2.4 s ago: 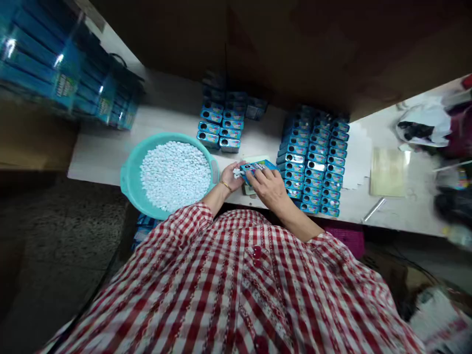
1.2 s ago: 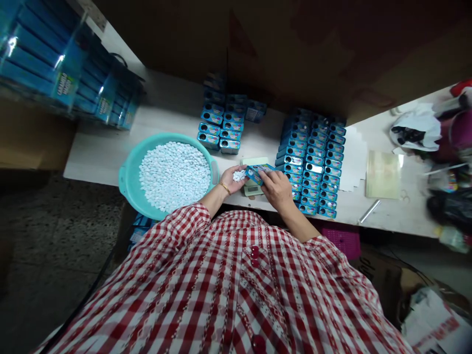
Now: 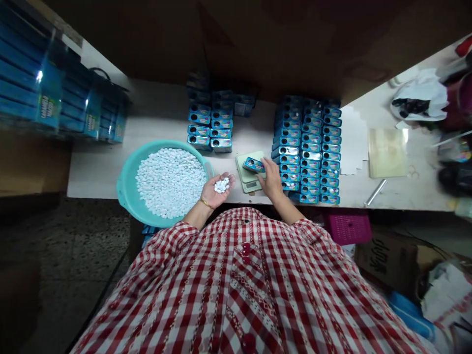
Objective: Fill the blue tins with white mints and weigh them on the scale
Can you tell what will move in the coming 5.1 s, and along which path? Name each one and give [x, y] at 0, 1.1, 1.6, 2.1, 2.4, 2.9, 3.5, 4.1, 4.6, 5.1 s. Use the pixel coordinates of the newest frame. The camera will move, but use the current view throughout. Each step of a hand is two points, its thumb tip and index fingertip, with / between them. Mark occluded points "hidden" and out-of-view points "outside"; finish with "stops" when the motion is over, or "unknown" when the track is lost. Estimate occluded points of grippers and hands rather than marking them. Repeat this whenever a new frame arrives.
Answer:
blue mint tin: [254, 165] [254, 165] [254, 165] [254, 165] [254, 165] [254, 165] [245, 116] [243, 109] stops
blue mint tin: [288, 187] [288, 187] [288, 187] [288, 187] [288, 187] [288, 187] [288, 186] [287, 185] [286, 187] [254, 168]
handful of white mints: [221, 185] [218, 196] [227, 187] [220, 188] [221, 188] [229, 184] [216, 184] [227, 184] [228, 190] [226, 191]
left hand: [220, 176]/[227, 172] [223, 188]/[229, 183] [227, 180]/[233, 178] [219, 181]/[224, 178] [220, 180]/[226, 176] [231, 173]/[234, 171] [216, 177]/[218, 175] [228, 176]/[231, 176] [229, 182]/[231, 182] [226, 182]/[229, 182]
right hand: [254, 174]/[255, 164] [224, 200]/[221, 199] [249, 168]/[245, 164] [284, 161]/[284, 158] [271, 165]/[270, 161] [234, 183]/[228, 174] [249, 123]/[245, 112] [284, 190]/[283, 182] [285, 190]/[280, 189] [254, 171]/[250, 174]

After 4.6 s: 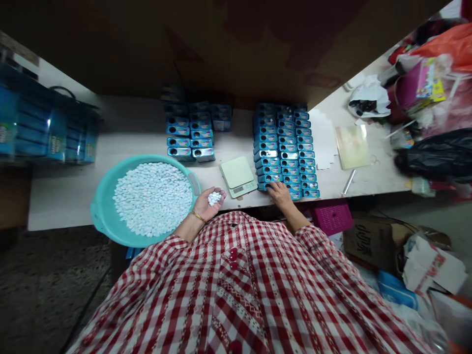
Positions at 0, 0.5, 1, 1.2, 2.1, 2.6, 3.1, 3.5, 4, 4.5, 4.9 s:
blue mint tin: [271, 187] [238, 173] stops
handful of white mints: [215, 198] [213, 198] [206, 198] [206, 198] [213, 196] [212, 201] [211, 200] [219, 185] [210, 201] [206, 205] [217, 186]
left hand: [215, 189]/[217, 189] [212, 190]/[215, 190] [205, 190]/[207, 189] [205, 190]/[209, 188] [212, 190]/[218, 182] [214, 191]/[217, 187] [212, 191]/[215, 186] [219, 178]/[224, 172] [212, 192]/[217, 186] [207, 198]/[211, 192] [218, 177]/[222, 172]
right hand: [270, 190]/[266, 190] [238, 176]/[235, 179] [256, 171]/[250, 167] [257, 170]/[253, 167] [235, 175]/[232, 173] [218, 200]/[214, 197] [216, 198]/[211, 195] [230, 177]/[226, 174] [217, 201]/[212, 198] [214, 204]/[209, 202] [222, 184]/[219, 183]

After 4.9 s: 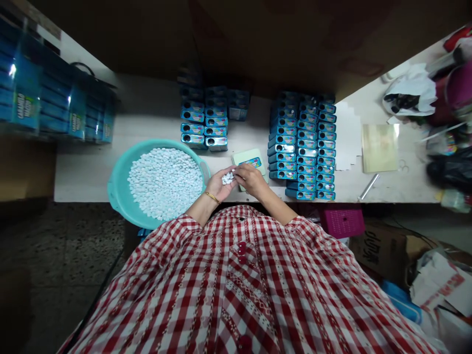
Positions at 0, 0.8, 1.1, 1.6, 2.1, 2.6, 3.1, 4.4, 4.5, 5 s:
handful of white mints: [228, 178] [223, 177] [221, 190] [213, 198] [226, 181] [220, 187] [214, 196] [205, 200] stops
left hand: [230, 169]/[234, 164] [225, 170]/[229, 164] [223, 181]/[228, 175] [215, 188]/[215, 186] [227, 173]/[234, 168] [221, 178]/[228, 172] [215, 188]/[220, 182] [205, 191]/[211, 190] stops
right hand: [234, 176]/[230, 175] [245, 165]/[240, 163] [230, 189]/[224, 184] [222, 197]/[216, 195] [239, 172]/[235, 171] [230, 185]/[224, 180] [221, 195]/[216, 193] [225, 184]/[224, 183] stops

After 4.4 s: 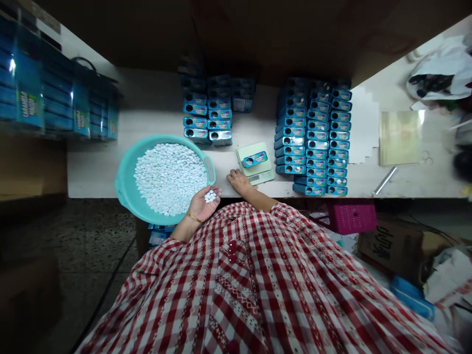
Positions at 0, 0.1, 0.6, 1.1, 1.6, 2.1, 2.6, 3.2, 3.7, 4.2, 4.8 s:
handful of white mints: [210, 197] [211, 197] [209, 194] [218, 189] [221, 196] [225, 194] [223, 197] [226, 198] [222, 194] [222, 193] [221, 184]
left hand: [210, 188]/[216, 186] [211, 188]/[217, 187] [210, 186]/[215, 184] [220, 180]/[227, 176] [223, 185]/[231, 181] [225, 184]/[234, 180] [225, 186]/[235, 181] [228, 187]/[235, 184] [224, 183]/[233, 181] [223, 182]/[232, 181] [225, 176]/[230, 173]
right hand: [230, 179]/[229, 179] [231, 179]/[229, 178] [230, 178]/[228, 178] [254, 160]/[249, 158] [228, 198]/[221, 193] [248, 172]/[243, 170] [232, 200]/[225, 195] [236, 191]/[232, 189] [260, 160]/[255, 160] [259, 161]/[254, 160] [262, 170]/[256, 151]

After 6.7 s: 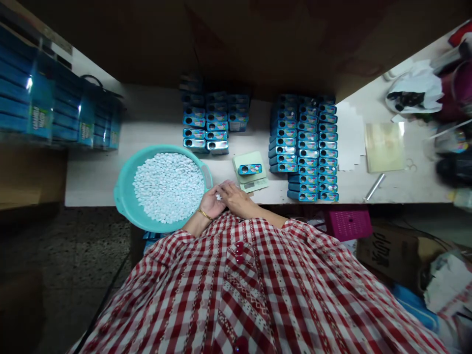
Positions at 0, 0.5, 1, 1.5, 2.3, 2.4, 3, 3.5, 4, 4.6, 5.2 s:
handful of white mints: [218, 196] [219, 199] [226, 184] [222, 188] hidden hidden hidden hidden hidden hidden hidden
left hand: [220, 186]/[229, 179] [221, 190]/[226, 188] [227, 178]/[233, 174] [221, 182]/[227, 178] [211, 189]/[222, 185] [210, 189]/[222, 187] [230, 174]/[238, 172] [233, 197]/[232, 187] [202, 189]/[201, 184] [166, 181]/[170, 184] [177, 181]/[176, 186]
right hand: [224, 198]/[217, 192] [223, 202]/[218, 199] [246, 171]/[243, 169] [256, 169]/[253, 169] [221, 205]/[216, 204] [220, 205]/[214, 203] [242, 174]/[240, 174] [229, 200]/[223, 198] [256, 185]/[252, 184] [255, 169]/[252, 169] [247, 170]/[243, 170]

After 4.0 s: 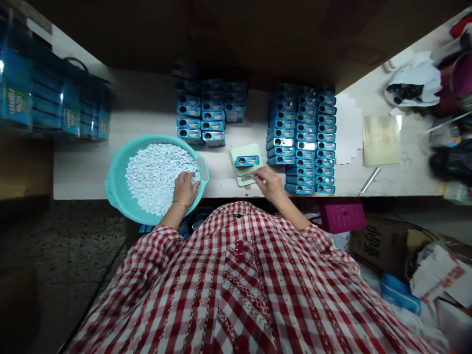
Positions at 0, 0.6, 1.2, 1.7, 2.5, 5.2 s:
blue mint tin: [247, 161] [247, 161] [246, 162] [244, 158] [234, 117] [234, 117]
blue mint tin: [282, 160] [282, 160] [282, 160] [282, 160] [279, 159] [263, 173]
handful of white mints: hidden [169, 184] [175, 184] [172, 186] [182, 179] hidden
left hand: [198, 182]/[197, 177] [159, 174]/[163, 177] [171, 173]/[169, 178] [170, 178]/[168, 182] [180, 172]/[178, 173] unknown
right hand: [252, 177]/[248, 176] [252, 161]/[249, 161] [243, 162]/[240, 162] [245, 164]/[241, 154] [278, 168]/[277, 163] [281, 181]/[274, 178]

